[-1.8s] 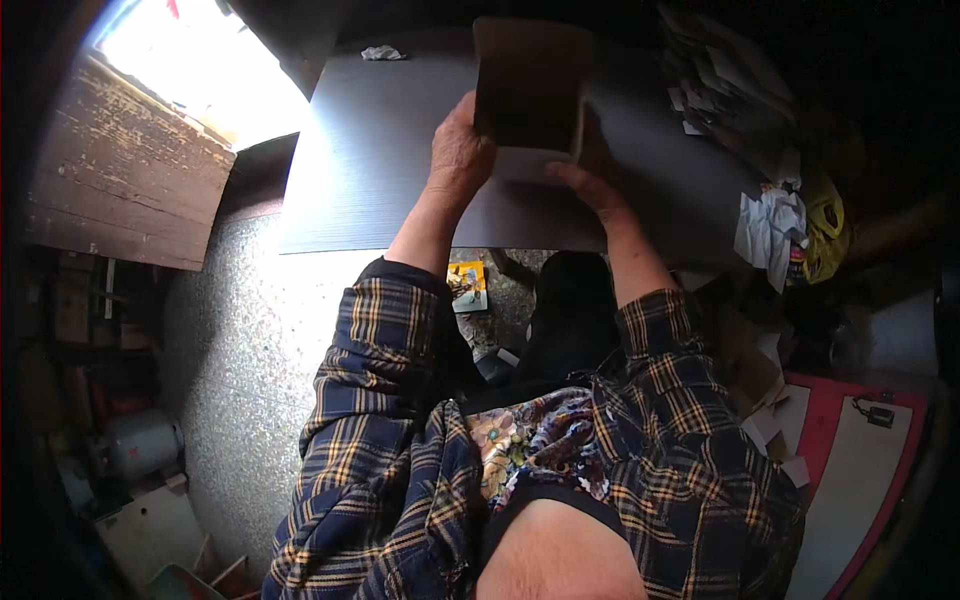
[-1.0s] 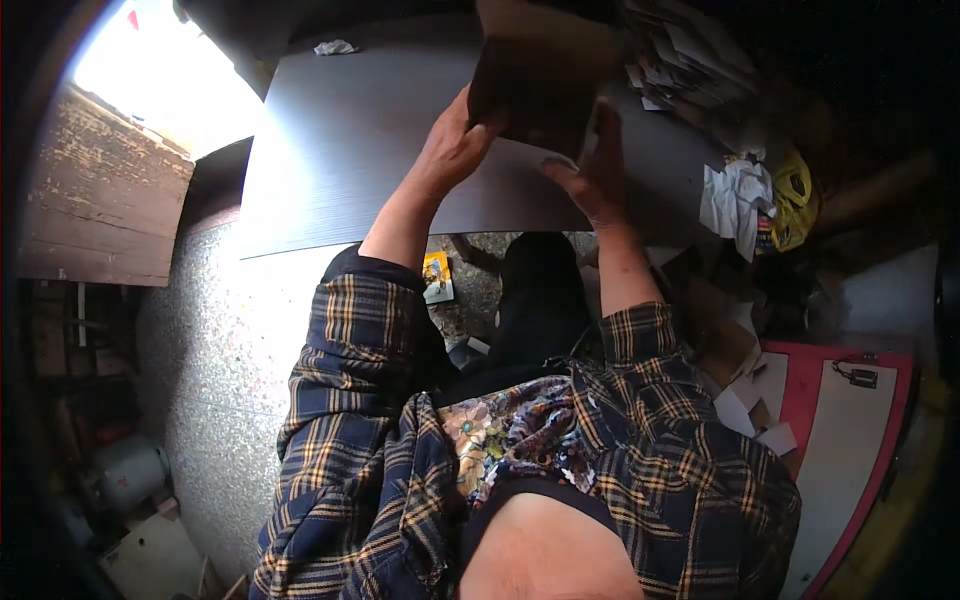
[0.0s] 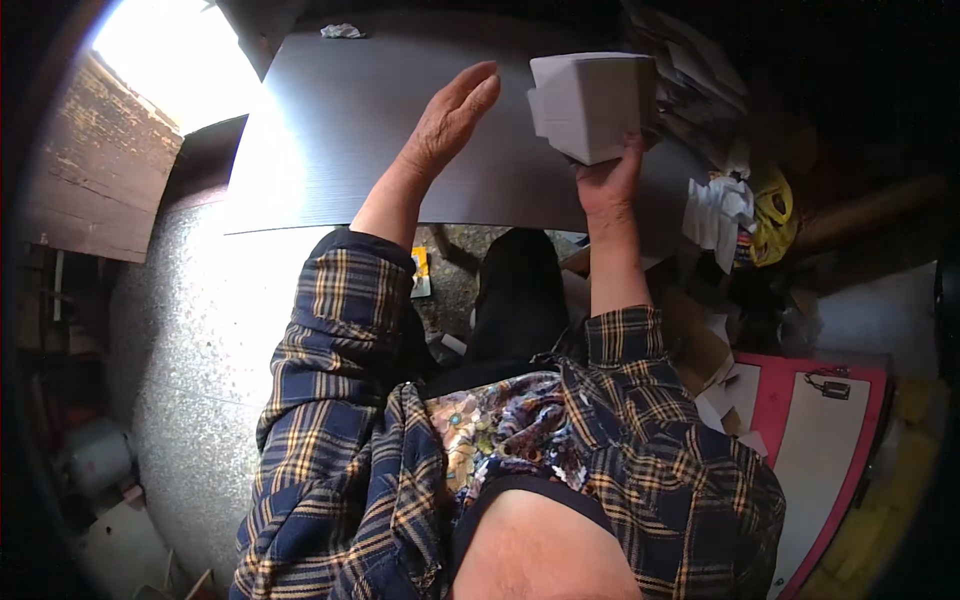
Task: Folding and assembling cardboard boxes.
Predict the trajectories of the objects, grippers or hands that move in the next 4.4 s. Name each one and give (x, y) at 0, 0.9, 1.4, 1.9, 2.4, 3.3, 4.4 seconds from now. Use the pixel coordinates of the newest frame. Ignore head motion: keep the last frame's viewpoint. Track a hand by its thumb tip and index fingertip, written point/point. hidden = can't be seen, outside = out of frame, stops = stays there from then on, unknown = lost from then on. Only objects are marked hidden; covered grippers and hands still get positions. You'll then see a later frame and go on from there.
white cardboard box: (594, 105) (581, 98) (578, 94) (578, 94) (575, 91) (564, 100) (530, 101)
left hand: (494, 80)/(493, 65) (546, 112)/(535, 99) (562, 113)/(543, 100) (561, 121)/(547, 100) (551, 116)/(541, 95) (511, 114)/(514, 112) (479, 94)/(485, 88)
right hand: (617, 128)/(606, 113) (622, 126)/(588, 101) (610, 123)/(589, 102) (614, 124)/(590, 98) (605, 121)/(585, 96) (578, 133)/(573, 112) (513, 167)/(566, 105)

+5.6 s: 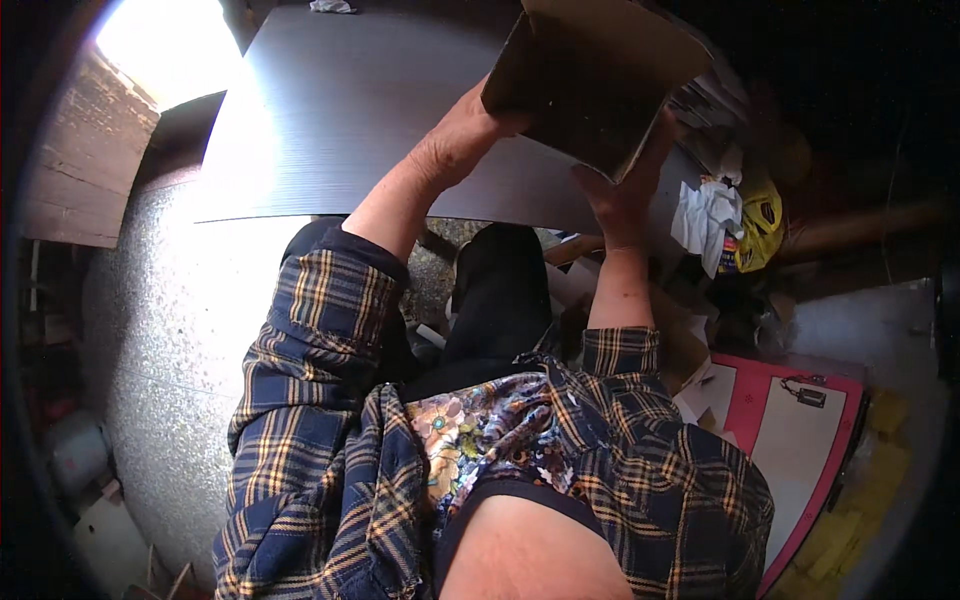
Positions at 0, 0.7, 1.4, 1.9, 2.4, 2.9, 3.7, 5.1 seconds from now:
white cardboard box: (588, 90) (578, 97) (529, 94) (562, 100) (535, 106) (526, 107) (585, 104) (725, 139)
left hand: (537, 118)/(540, 74) (551, 117)/(529, 64) (516, 91)/(501, 83) (529, 140)/(518, 66) (502, 100)/(501, 62) (483, 95)/(488, 69) (467, 47)/(471, 43) (728, 135)/(713, 139)
right hand: (567, 168)/(656, 100) (589, 144)/(610, 103) (594, 131)/(591, 92) (583, 149)/(601, 108) (530, 178)/(573, 113) (528, 172)/(561, 113) (625, 136)/(583, 105) (519, 140)/(530, 121)

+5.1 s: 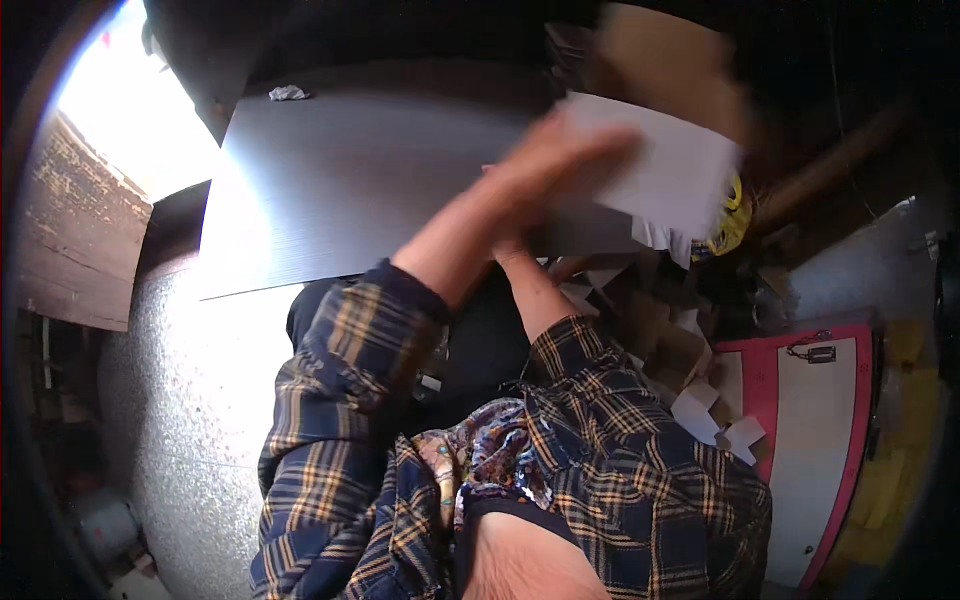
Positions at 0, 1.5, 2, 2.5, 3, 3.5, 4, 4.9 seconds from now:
white cardboard box: (657, 138) (671, 340) stops
white cardboard box: hidden hidden hidden (675, 51) (648, 46) (632, 59) (477, 79) (455, 105)
left hand: (631, 138)/(627, 145) (462, 155)/(477, 136) (451, 215)/(469, 182) (464, 288)/(478, 253) (504, 271)/(519, 239) (455, 159)/(457, 138) (415, 94)/(438, 99) (452, 131)/(455, 119)
right hand: (475, 190)/(482, 171) (515, 249)/(506, 218) (545, 283)/(545, 265) (636, 193)/(635, 165) (684, 72)/(686, 72) (664, 121)/(671, 120) (534, 150)/(537, 146) (533, 152)/(527, 146)

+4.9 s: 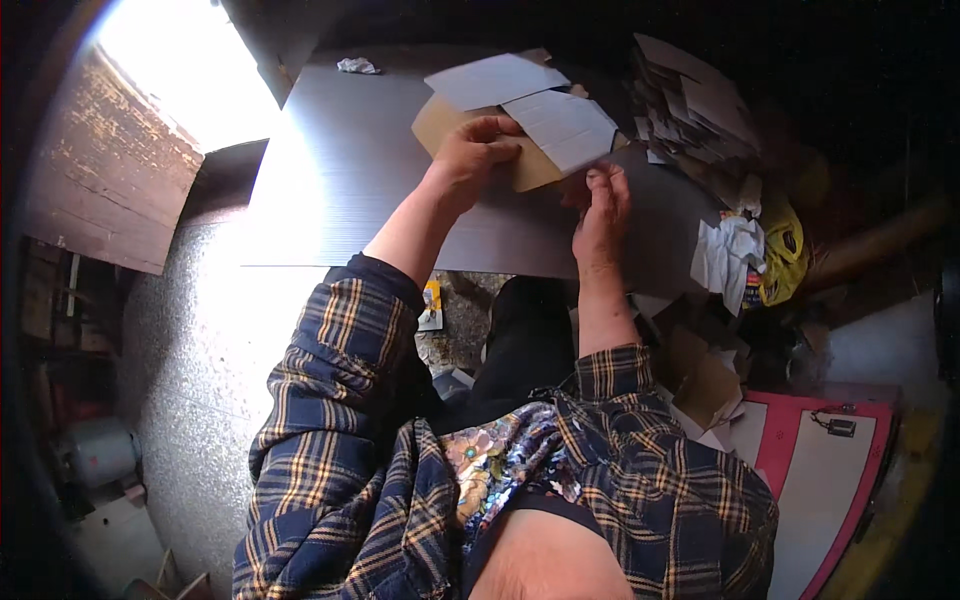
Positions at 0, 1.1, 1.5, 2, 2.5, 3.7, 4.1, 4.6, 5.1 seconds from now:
white cardboard box: (525, 117) (545, 118) (526, 123) (519, 141) (511, 151) (466, 201) (460, 205) (530, 206) (482, 211)
left hand: (518, 142)/(521, 129) (503, 113)/(506, 123) (507, 106)/(507, 126) (462, 93)/(481, 99) (443, 87)/(471, 99) (431, 162)/(439, 178) (457, 172)/(435, 170) (556, 161)/(563, 148) (448, 167)/(439, 159)
right hand: (595, 173)/(589, 166) (586, 180)/(591, 174) (571, 186)/(574, 168) (616, 160)/(624, 121) (549, 149)/(584, 98) (456, 145)/(431, 130) (431, 150)/(404, 134) (475, 140)/(449, 117) (450, 169)/(432, 145)

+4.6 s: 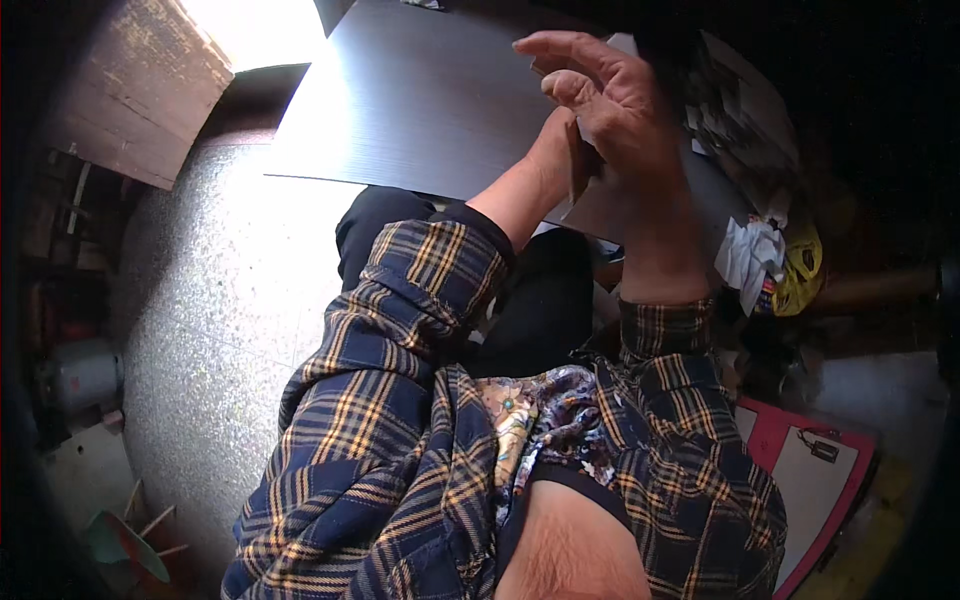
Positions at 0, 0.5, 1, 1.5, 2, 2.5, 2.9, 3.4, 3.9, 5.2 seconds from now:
white cardboard box: (588, 157) (525, 154) (556, 154) (577, 145) (597, 141) (582, 187) (562, 190) (555, 191) stops
left hand: (613, 120)/(622, 110) (495, 105)/(485, 95) (544, 96)/(545, 72) (549, 84)/(546, 59) (565, 63)/(559, 46) (588, 128)/(587, 113) (565, 173)/(576, 156) (591, 136)/(573, 133) (607, 160)/(610, 138) (523, 154)/(543, 157)
right hand: (549, 76)/(525, 47) (506, 104)/(491, 76) (554, 127)/(561, 101) (549, 216)/(615, 134) (652, 149)/(651, 133) (671, 180)/(642, 171) (657, 201)/(620, 190) (627, 171)/(622, 154) (626, 163)/(624, 152) (626, 165)/(618, 157)

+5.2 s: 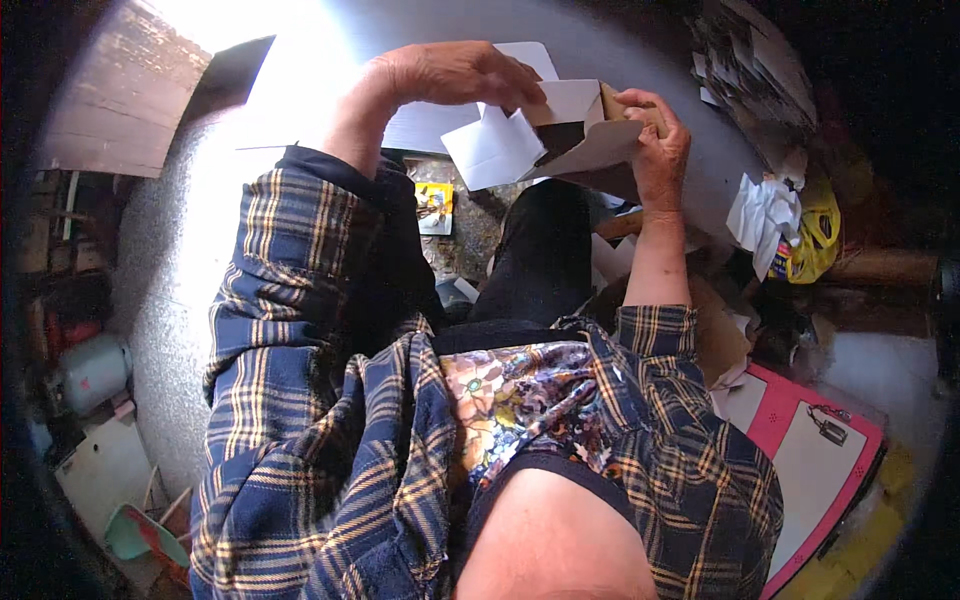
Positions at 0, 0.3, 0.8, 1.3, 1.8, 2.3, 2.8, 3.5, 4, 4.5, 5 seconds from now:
white cardboard box: (552, 127) (554, 127) (551, 128) (543, 126) (538, 129) (533, 128) (530, 125) (529, 125) (523, 125) (522, 125) (528, 117)
left hand: (513, 95)/(538, 99) (512, 140)/(532, 112) (530, 126)/(522, 107) (524, 130)/(537, 101) (522, 140)/(541, 104) (519, 140)/(556, 97) (512, 137)/(504, 74) (510, 122)/(510, 63) (506, 126)/(508, 75) (510, 139)/(511, 74) (507, 166)/(533, 62)
right hand: (633, 105)/(623, 98) (633, 105)/(623, 97) (629, 105)/(617, 91) (673, 126)/(592, 75) (642, 80)/(577, 74) (583, 114)/(548, 80) (570, 133)/(557, 88) (585, 130)/(567, 93) (549, 121)/(552, 108) (553, 121)/(561, 106) (544, 122)/(564, 71)

